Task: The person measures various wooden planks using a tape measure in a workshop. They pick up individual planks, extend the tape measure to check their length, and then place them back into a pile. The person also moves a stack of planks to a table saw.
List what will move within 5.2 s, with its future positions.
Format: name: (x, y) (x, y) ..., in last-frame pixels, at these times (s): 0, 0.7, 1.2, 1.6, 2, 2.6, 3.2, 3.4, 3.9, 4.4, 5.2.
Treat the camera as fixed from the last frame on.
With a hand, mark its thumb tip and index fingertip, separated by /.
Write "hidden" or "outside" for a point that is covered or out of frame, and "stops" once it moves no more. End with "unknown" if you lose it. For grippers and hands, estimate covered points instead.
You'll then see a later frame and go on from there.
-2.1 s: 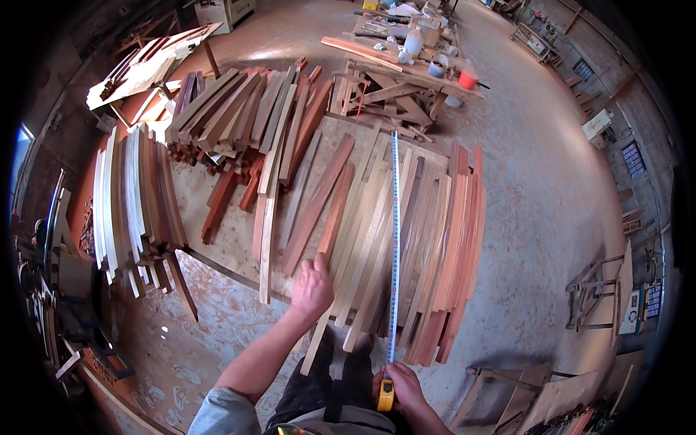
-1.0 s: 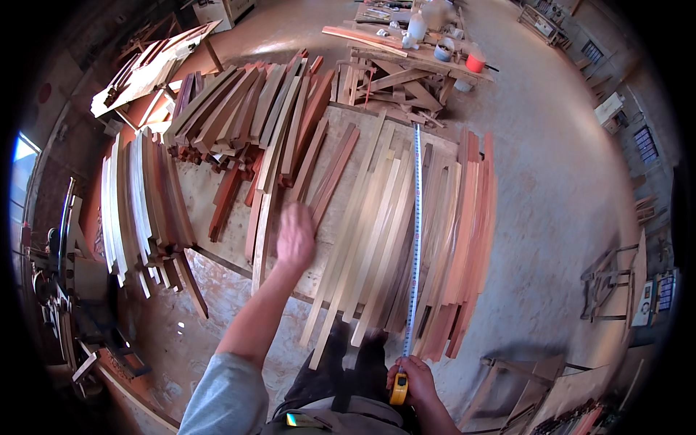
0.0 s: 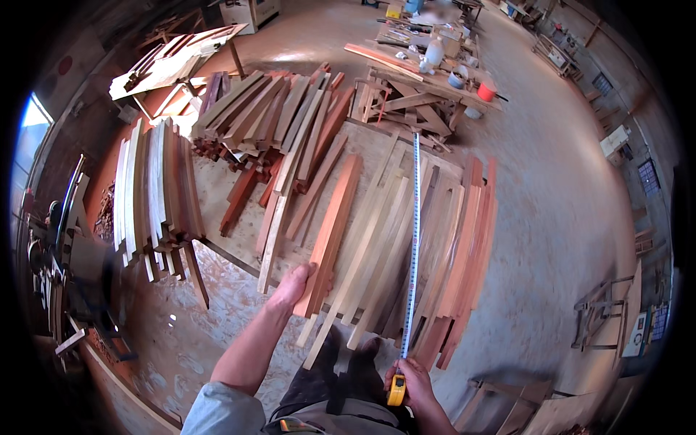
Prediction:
yellow tape measure: (397, 389) (410, 357) (411, 363) (416, 368) (416, 385) (417, 398) (418, 400) (420, 400) (421, 400) (422, 403) (429, 395)
bundle of short reddish-brown slats: (331, 234) (100, 190) (124, 183) (124, 181) hidden hidden hidden hidden hidden hidden (139, 186)
bundle of short pale slats: (377, 248) (377, 248) (377, 248) (377, 248) (377, 248) (377, 248) (377, 248) (377, 248) (378, 239) (378, 230) (366, 246)
left hand: (314, 268)/(328, 273) (148, 230)/(140, 230) (145, 211)/(138, 215) (143, 208)/(136, 209) (166, 211)/(158, 200) (349, 327)/(332, 297) (347, 320)/(343, 290) (351, 312)/(359, 291) (350, 308)/(362, 294) (364, 277)/(349, 248) (355, 288)/(335, 275)
right hand: (401, 360)/(396, 365) (412, 341)/(408, 343) (415, 345)/(410, 349) (420, 349)/(415, 353) (423, 355)/(418, 360) (426, 370)/(420, 374) (427, 373)/(423, 377) (429, 374)/(423, 378) (430, 374)/(424, 377) (432, 377)/(426, 380) (437, 368)/(431, 372)

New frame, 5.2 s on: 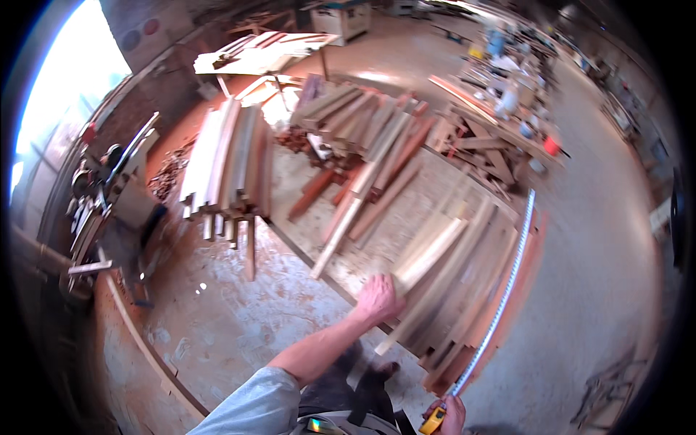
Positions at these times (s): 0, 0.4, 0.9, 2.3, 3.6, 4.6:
yellow tape measure: (434, 420) (434, 401) hidden (428, 426) (438, 430) (453, 432)
bundle of short pale slats: (420, 263) (318, 195) (239, 148) hidden hidden hidden
bundle of long pale and gray-brown slats: (443, 281) (443, 281) (443, 281) (443, 281) (448, 268) (438, 281)
left hand: (400, 299)/(384, 283) (302, 270)/(290, 247) (241, 168)/(229, 169) (398, 353)/(394, 318) (402, 335)/(399, 297) (431, 292)/(429, 280)
right hand: (450, 395)/(444, 398) (445, 382)/(440, 384) (444, 383)/(441, 386) (448, 404)/(442, 407) (456, 408)/(449, 411) (472, 412)/(466, 414)

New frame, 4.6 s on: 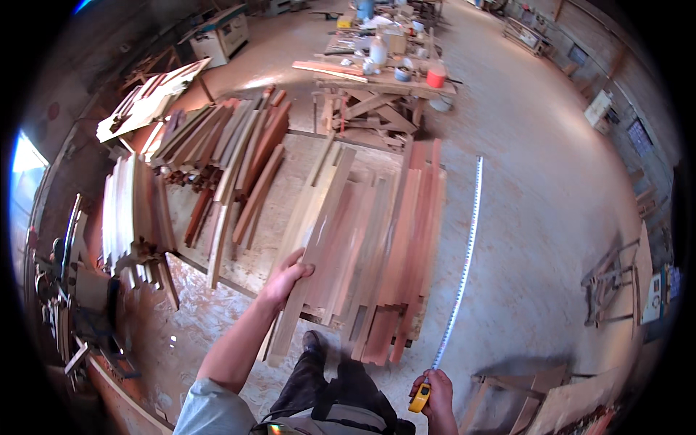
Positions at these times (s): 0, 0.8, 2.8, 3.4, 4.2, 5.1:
yellow tape measure: (420, 397) hidden (355, 385) (393, 410) (420, 397) (372, 369)
bundle of long pale and gray-brown slats: (312, 252) (101, 234) (118, 225) stops
left hand: (307, 265)/(311, 254) (111, 250)/(108, 237) (112, 202)/(100, 191) (366, 307)/(363, 277) (358, 304)/(359, 277) (394, 291)/(387, 295)
right hand: (431, 371)/(426, 374) (369, 343)/(364, 348) (372, 355)/(365, 359) (406, 384)/(399, 388) (430, 373)/(423, 378) (378, 340)/(371, 345)

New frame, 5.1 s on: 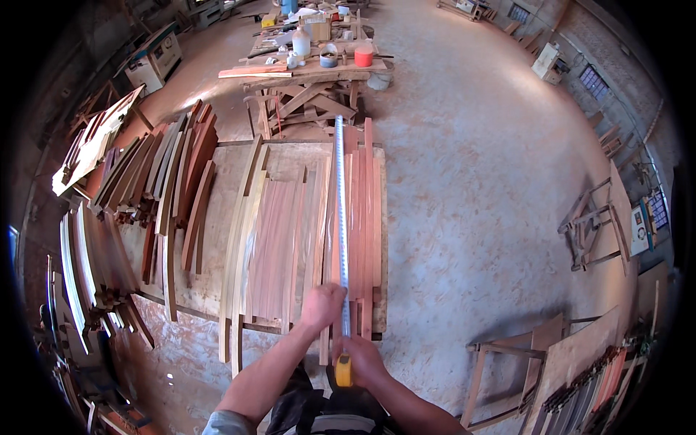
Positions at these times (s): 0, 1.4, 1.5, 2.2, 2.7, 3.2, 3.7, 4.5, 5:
yellow tape measure: (344, 371) (324, 396) (324, 399) (336, 394) (344, 397) (352, 395) (361, 393) stops
bundle of tan and gray slats: (319, 231) (319, 231) (319, 231) (319, 231) (314, 239) (301, 246) (300, 246) (296, 253) (296, 253)
left hand: (345, 288)/(340, 292) (331, 271)/(328, 278) (331, 273)/(327, 278) (316, 295)/(301, 270) (314, 297)/(304, 269) (288, 308)/(279, 278) (297, 294)/(287, 274) (319, 335)/(323, 331) (317, 325)/(322, 326)
right hand: (342, 340)/(337, 347) (327, 369)/(321, 375) (327, 371)/(321, 377) (341, 368)/(334, 370) (348, 373)/(344, 375) (356, 372)/(351, 375) (365, 370)/(359, 374) stops

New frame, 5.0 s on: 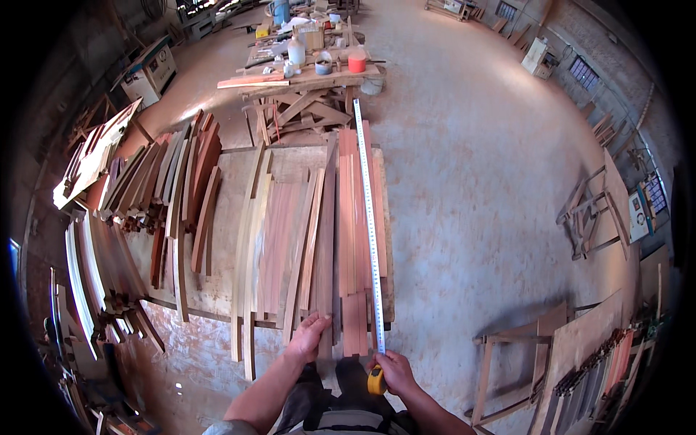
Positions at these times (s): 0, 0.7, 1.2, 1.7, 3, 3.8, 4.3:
yellow tape measure: (376, 380) (377, 374) (375, 374) (372, 378) (381, 382) (386, 385) (391, 376)
long dark brown wooden slat: (327, 241) (321, 226) (236, 219) (227, 224) stops
bundle of tan and gray slats: (306, 248) (306, 248) (306, 248) (306, 248) (306, 248) (309, 244) (289, 260)
left hand: (329, 317)/(334, 318) (325, 314)/(328, 322) (243, 296)/(242, 306) (229, 289)/(232, 295) (230, 285)/(219, 274) (315, 286)/(288, 265) (288, 303)/(281, 285)
right hand: (377, 355)/(372, 362) (376, 351)/(371, 355) (375, 349)/(370, 353) (375, 353)/(370, 357) (383, 357)/(378, 361) (390, 361)/(384, 367) (393, 352)/(390, 355)

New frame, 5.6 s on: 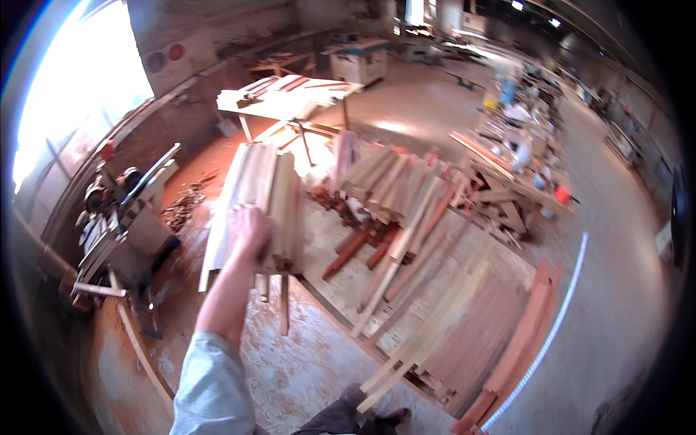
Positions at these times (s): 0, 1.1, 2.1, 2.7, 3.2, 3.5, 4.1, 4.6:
bundle of salmon-red slats: (524, 339) (524, 339) (524, 339) (520, 331) (516, 328) (487, 338) (481, 345) (481, 345)
left hand: (259, 219)/(249, 213) (492, 390)/(499, 365) (490, 390)/(502, 377) (499, 378)/(506, 353) (493, 371)/(496, 347) (444, 387)/(455, 356) (466, 412)/(484, 400) (474, 412)/(488, 405)
right hand: (476, 416)/(470, 420) outside outside outside outside outside stops

